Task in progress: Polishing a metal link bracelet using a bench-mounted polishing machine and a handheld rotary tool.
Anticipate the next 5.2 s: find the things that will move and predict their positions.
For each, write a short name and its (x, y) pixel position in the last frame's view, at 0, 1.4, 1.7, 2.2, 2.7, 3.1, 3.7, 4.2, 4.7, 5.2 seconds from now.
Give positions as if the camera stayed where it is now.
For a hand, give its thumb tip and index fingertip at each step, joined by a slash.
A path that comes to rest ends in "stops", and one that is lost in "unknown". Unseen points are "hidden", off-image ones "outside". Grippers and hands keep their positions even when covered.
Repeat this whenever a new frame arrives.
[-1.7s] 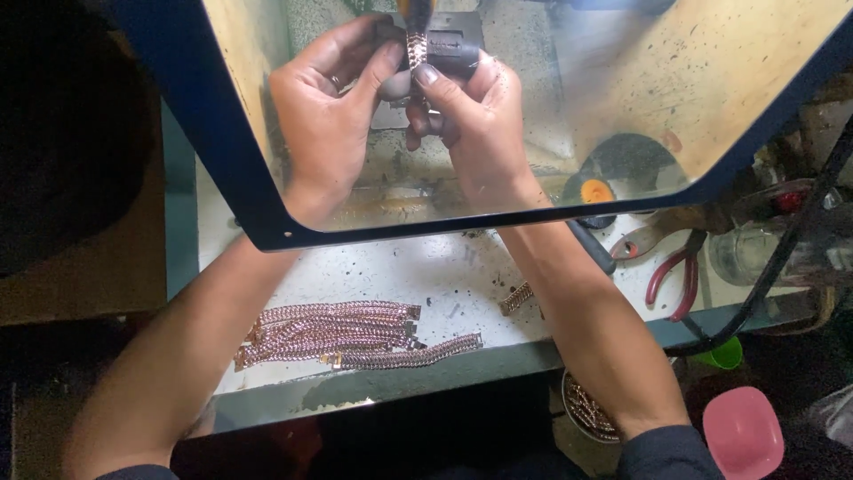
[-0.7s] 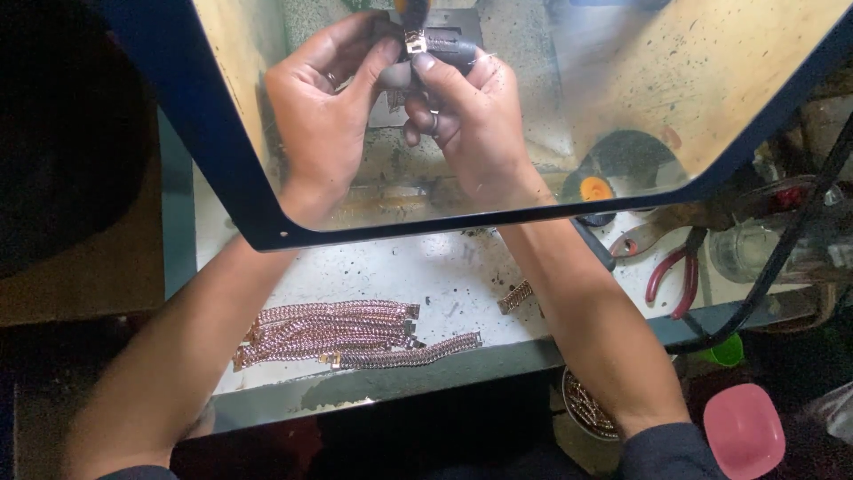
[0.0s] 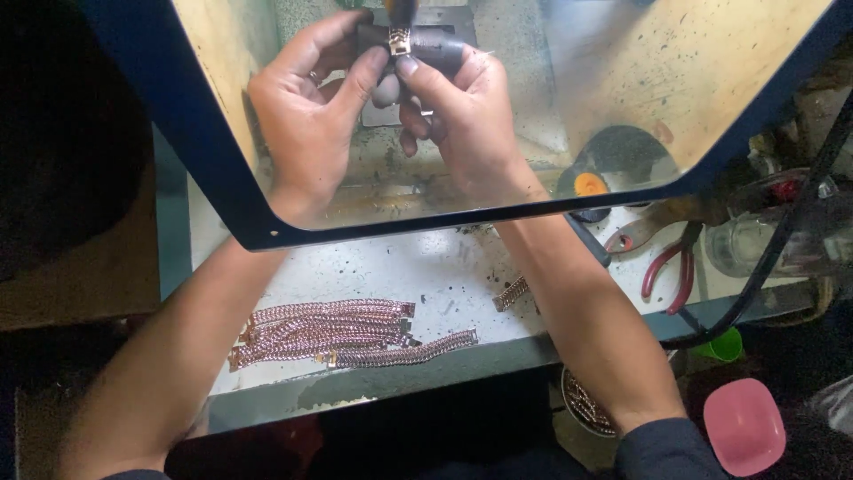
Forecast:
rose-gold link bracelet: (400, 43) (388, 60) (408, 30) (408, 28) (387, 20) (376, 35) (406, 70) (398, 40) (398, 43) (397, 47)
left hand: (384, 52)/(369, 13) (375, 25)/(372, 7) (380, 2)/outside (374, 8)/outside (361, 7)/outside (347, 16)/outside (370, 5)/outside (380, 28)/outside (376, 36)/outside (388, 40)/outside
right hand: (401, 63)/(389, 56) (388, 65)/(406, 86) (427, 26)/(456, 61) (419, 36)/(454, 66) (402, 36)/(431, 60) (393, 55)/(396, 66) (395, 49)/(389, 40) (382, 43)/(380, 42) (389, 42)/(379, 49) (373, 41)/(371, 45)

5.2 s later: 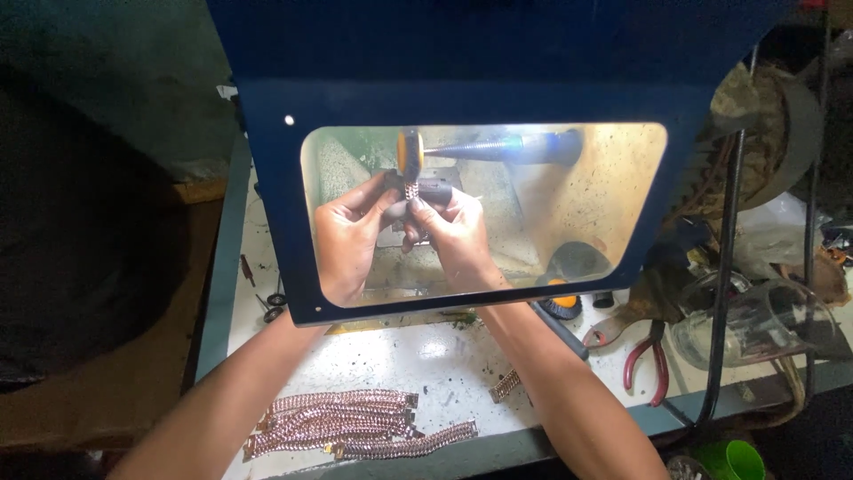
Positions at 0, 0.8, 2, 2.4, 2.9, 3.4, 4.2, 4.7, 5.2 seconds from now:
right hand: (396, 189)/(393, 191) (393, 190)/(393, 192) (406, 186)/(405, 190) (408, 181)/(409, 190) (402, 185)/(400, 192) (412, 190)/(407, 197) (402, 192)/(400, 197) (413, 198)/(407, 187) (408, 195)/(401, 191)

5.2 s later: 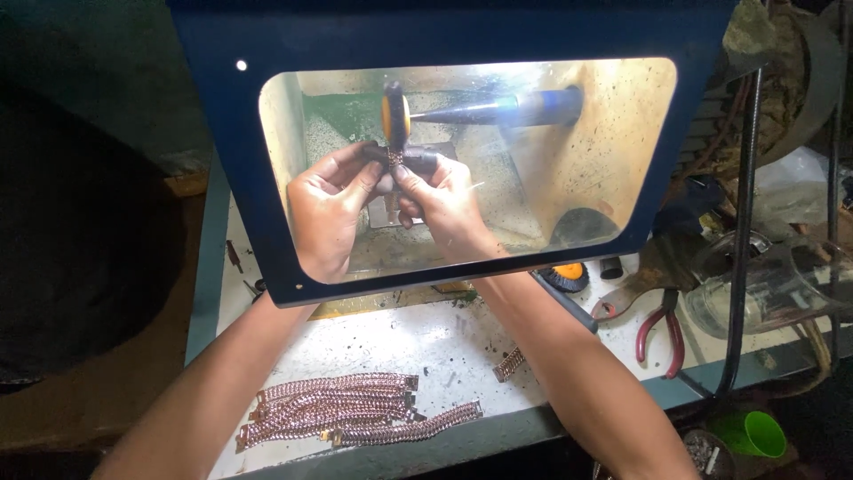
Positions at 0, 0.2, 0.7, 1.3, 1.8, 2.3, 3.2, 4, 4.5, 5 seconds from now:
rose-gold link bracelet: (396, 160) (394, 157) (396, 176) (402, 177) (407, 184) (407, 200) (401, 157) (401, 161) stops
left hand: (385, 160)/(376, 138) (383, 157)/(375, 138) (365, 181)/(364, 147) (371, 174)/(359, 156) (391, 197)/(378, 184) (401, 183)/(397, 173) (396, 165)/(377, 138) (390, 164)/(369, 137) stops
right hand: (394, 166)/(387, 162) (391, 162)/(386, 162) (408, 201)/(403, 197) (422, 189)/(418, 182) (423, 162)/(433, 141) (403, 171)/(415, 136) (401, 156)/(398, 163) (400, 165)/(394, 171) (398, 167)/(393, 171) (397, 164)/(389, 166)

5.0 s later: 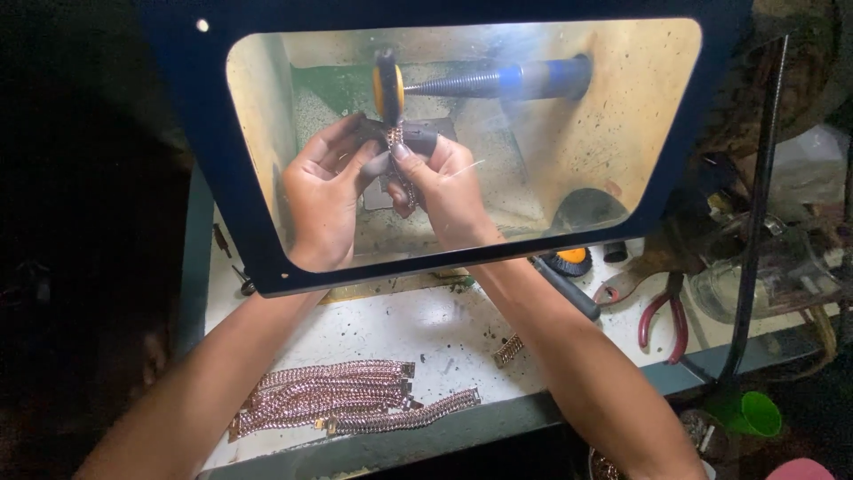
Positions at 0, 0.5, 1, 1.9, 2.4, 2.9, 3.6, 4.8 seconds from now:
rose-gold link bracelet: (396, 141) (393, 138) (393, 139) (391, 135) (394, 135) (396, 137) (395, 254) (330, 433)
left hand: (380, 140)/(358, 111) (379, 138)/(357, 111) (379, 140)/(356, 111) (375, 135)/(352, 107) (378, 137)/(357, 106) (375, 141)/(356, 109) (340, 187)/(363, 148) (340, 203)/(368, 164)
right hand: (390, 142)/(382, 144) (390, 142)/(379, 140) (390, 144)/(383, 143) (387, 141)/(382, 141) (385, 140)/(383, 138) (390, 152)/(386, 146) (416, 285)/(420, 301) (376, 430)/(351, 427)

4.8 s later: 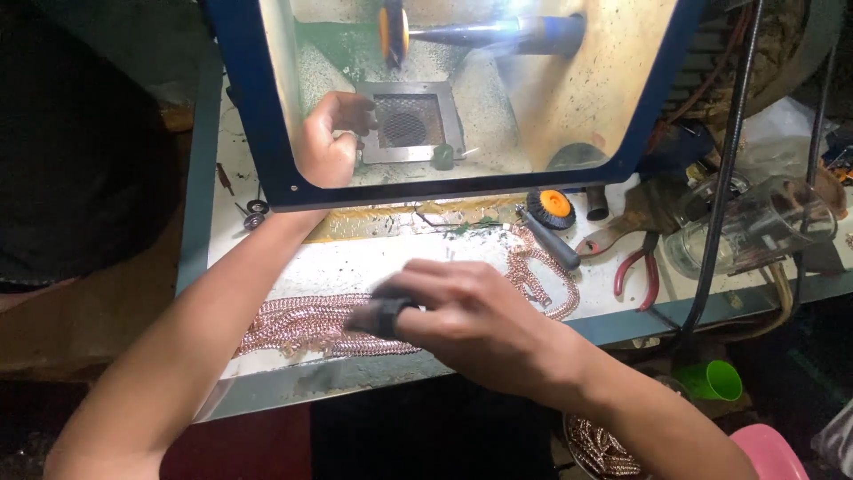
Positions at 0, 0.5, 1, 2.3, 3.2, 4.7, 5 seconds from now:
rose-gold link bracelet: hidden hidden hidden hidden hidden (441, 221) (430, 183)
left hand: (343, 146)/(372, 109) (345, 148)/(375, 110) (343, 150)/(375, 109) (341, 147)/(372, 104) (341, 150)/(373, 108) (451, 203)/(447, 182) (434, 175)/(431, 152)
right hand: (377, 322)/(355, 318) (473, 318)/(470, 288) (508, 315)/(510, 297) (537, 321)/(595, 283) (521, 300)/(523, 252) (436, 189)/(449, 156) (432, 189)/(445, 126)

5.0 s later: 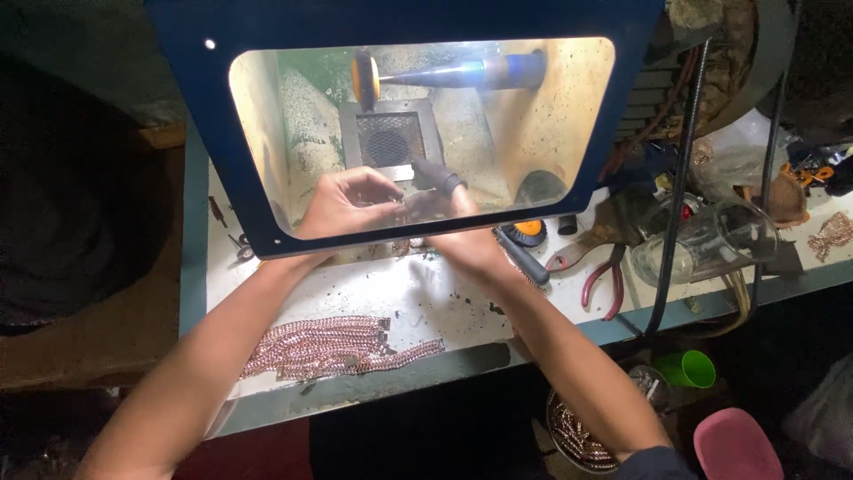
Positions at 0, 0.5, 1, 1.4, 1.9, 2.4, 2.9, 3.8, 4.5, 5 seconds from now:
rose-gold link bracelet: (404, 216) (399, 210) (422, 220) (406, 207) (403, 202) (389, 230) (398, 246) stops
green polishing compound lump: (423, 176) (423, 176) (423, 176) (423, 176) (423, 176) (423, 176) (423, 176) (381, 112) stops
left hand: (408, 207)/(404, 185) (385, 191)/(385, 179) (384, 219)/(385, 208) (370, 200)/(383, 182) (363, 188)/(364, 174) (375, 199)/(388, 176) (374, 201)/(383, 175) (376, 205)/(384, 182) (374, 200)/(379, 182) (371, 198)/(383, 182)
right hand: (403, 225)/(415, 163) (395, 229)/(397, 179) (441, 191)/(439, 172) (433, 198)/(437, 178) (440, 217)/(447, 230) (403, 281)/(413, 278) (438, 164)/(445, 150) (371, 121)/(392, 89) (369, 126)/(382, 90) (375, 125)/(389, 90)

